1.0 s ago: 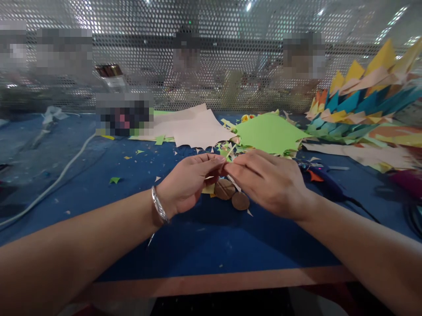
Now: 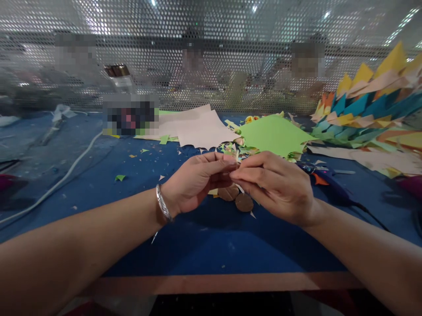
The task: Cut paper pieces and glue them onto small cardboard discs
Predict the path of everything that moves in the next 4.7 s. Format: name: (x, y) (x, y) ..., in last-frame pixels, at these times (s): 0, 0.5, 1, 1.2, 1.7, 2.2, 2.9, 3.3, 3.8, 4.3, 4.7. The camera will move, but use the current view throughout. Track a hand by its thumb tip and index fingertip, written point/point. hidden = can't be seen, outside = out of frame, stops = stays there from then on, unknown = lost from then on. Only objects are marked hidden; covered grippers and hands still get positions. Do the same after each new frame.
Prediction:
thin pale yellow paper strip: (237, 158) (236, 161) (235, 161) (236, 161) (236, 163) (238, 160) (238, 158) (239, 158) (238, 161) (238, 160) (227, 154)
left hand: (239, 161)/(235, 167) (239, 166)/(230, 160) (241, 172)/(231, 158) (240, 172)/(230, 157) (241, 173)/(234, 160) (245, 178)/(234, 158) (244, 179)/(234, 160) (244, 177)/(234, 159) (242, 179)/(234, 163) (241, 178)/(235, 161) (230, 164)/(224, 149)
right hand: (240, 180)/(231, 182) (239, 177)/(232, 179) (236, 168)/(236, 167) (238, 166)/(238, 164) (238, 165)/(240, 165) (239, 166)/(243, 160) (238, 168)/(240, 157) (238, 168)/(240, 156) (236, 172)/(239, 158) (239, 168)/(240, 159) (245, 158)/(248, 154)

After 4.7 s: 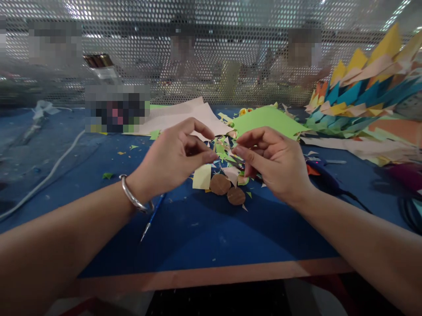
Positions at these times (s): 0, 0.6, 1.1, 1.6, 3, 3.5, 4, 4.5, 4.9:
thin blue paintbrush: (154, 215) (154, 215) (140, 229) (238, 148) (254, 130) (255, 136) (254, 140) stops
thin pale yellow paper strip: (215, 147) (203, 134) (196, 129) (196, 131) (216, 155) (218, 159) (218, 157) (216, 157) (213, 160)
left hand: (219, 157)/(213, 142) (211, 140)/(204, 132) (200, 136)/(195, 127) (200, 135)/(198, 131) (220, 144)/(218, 152) (219, 150)/(219, 160) (219, 155)/(218, 158) (217, 156)/(215, 157) (216, 151)/(216, 157)
right hand: (233, 151)/(238, 147) (178, 203)/(180, 208) (146, 209)/(153, 211) (228, 159)/(230, 160) (245, 136)/(251, 133) (240, 133)/(246, 145) (233, 142)/(242, 153) (232, 144)/(241, 153) (232, 146)/(240, 154)

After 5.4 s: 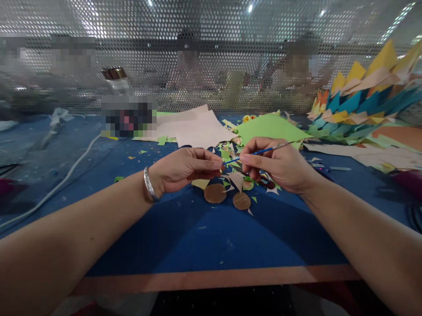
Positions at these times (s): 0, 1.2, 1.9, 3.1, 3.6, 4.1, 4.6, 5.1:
thin blue paintbrush: (260, 152) (260, 150) (261, 143) (263, 145) (266, 148) (263, 157) (260, 162) (263, 160)
thin pale yellow paper strip: (222, 164) (221, 157) (218, 149) stops
left hand: (227, 168)/(221, 165) (220, 161)/(215, 145) (213, 149)/(207, 137) (213, 149)/(207, 137) (219, 155)/(206, 133) (215, 150)/(203, 132) (213, 146)/(201, 133) (216, 148)/(203, 136)
right hand: (236, 160)/(244, 162) (239, 152)/(244, 159) (249, 141)/(257, 151) (247, 145)/(255, 153) (244, 149)/(250, 156) (244, 156)/(246, 163) (243, 160)/(245, 168) (245, 160)/(250, 168)

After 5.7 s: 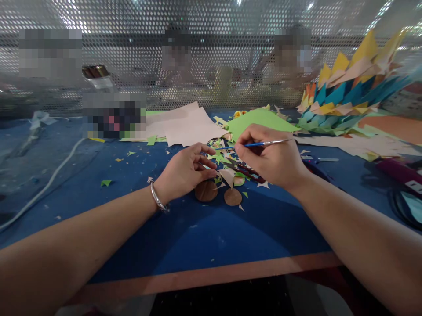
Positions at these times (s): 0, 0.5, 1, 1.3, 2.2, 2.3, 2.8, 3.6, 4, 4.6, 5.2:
thin blue paintbrush: (255, 145) (253, 144) (253, 138) (241, 142) hidden hidden hidden hidden hidden hidden hidden
small green paper cutout: (239, 180) (242, 178) (222, 154) (215, 154) (215, 153) (216, 154) (216, 152) (219, 155) (219, 157) stops
left hand: (218, 173)/(215, 157) (239, 181)/(236, 179) (219, 153)/(213, 155) (213, 152)/(206, 150) (216, 156)/(214, 149) (217, 157)/(215, 147) (221, 160)/(217, 147) (223, 165)/(221, 149) (224, 167)/(221, 149) (221, 164)/(220, 147) (222, 160)/(218, 152)
right hand: (238, 149)/(242, 155) (238, 149)/(243, 153) (237, 147)/(246, 156) (231, 160)/(244, 167) (226, 167)/(237, 170) (223, 157)/(234, 163) (216, 159)/(227, 164) (220, 160)/(228, 165) (225, 165)/(227, 166) (226, 165)/(232, 163) (225, 164)/(227, 163)

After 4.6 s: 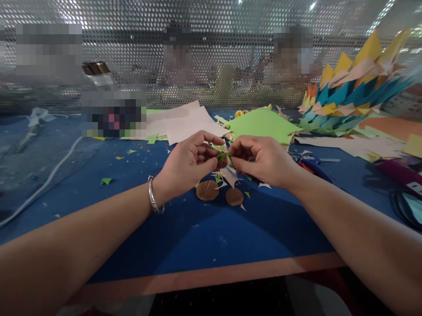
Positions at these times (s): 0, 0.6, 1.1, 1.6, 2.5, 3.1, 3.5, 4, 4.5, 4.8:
small green paper cutout: (224, 156) (223, 157) (220, 166) (221, 166) (228, 155) (229, 158) stops
left hand: (223, 163)/(222, 146) (224, 159)/(220, 151) (221, 169)/(218, 165) (216, 156)/(219, 155) (216, 158)/(225, 160) (230, 166)/(222, 158) (224, 165)/(220, 161) (225, 163)/(222, 163) stops
right hand: (228, 164)/(234, 162) (227, 164)/(229, 162) (226, 175)/(218, 168) (226, 175)/(224, 171) (229, 161)/(232, 155) (228, 163)/(232, 159) (228, 164)/(232, 161) (229, 165)/(229, 164) (231, 165)/(230, 168) (232, 165)/(231, 167)

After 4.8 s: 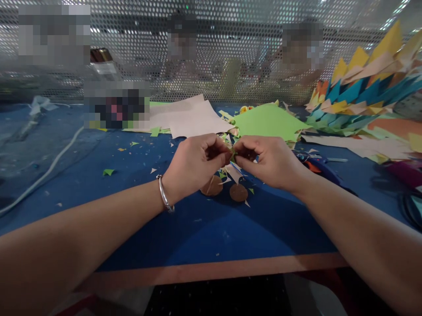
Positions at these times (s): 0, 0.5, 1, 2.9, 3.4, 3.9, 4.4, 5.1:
small green paper cutout: (232, 155) (231, 159) (232, 160) (216, 146) (221, 149) (226, 156) (229, 162) (230, 167)
blue hot glue gun: (320, 168) (320, 168) (320, 168) hidden (333, 150) (299, 156) (293, 160) (294, 167)
left hand: (230, 157)/(229, 158) (228, 160)/(227, 163) (229, 162)/(227, 168) (212, 150)/(206, 149) (218, 156)/(211, 152) (222, 163)/(215, 159) (222, 169)/(218, 165) (226, 173)/(219, 170)

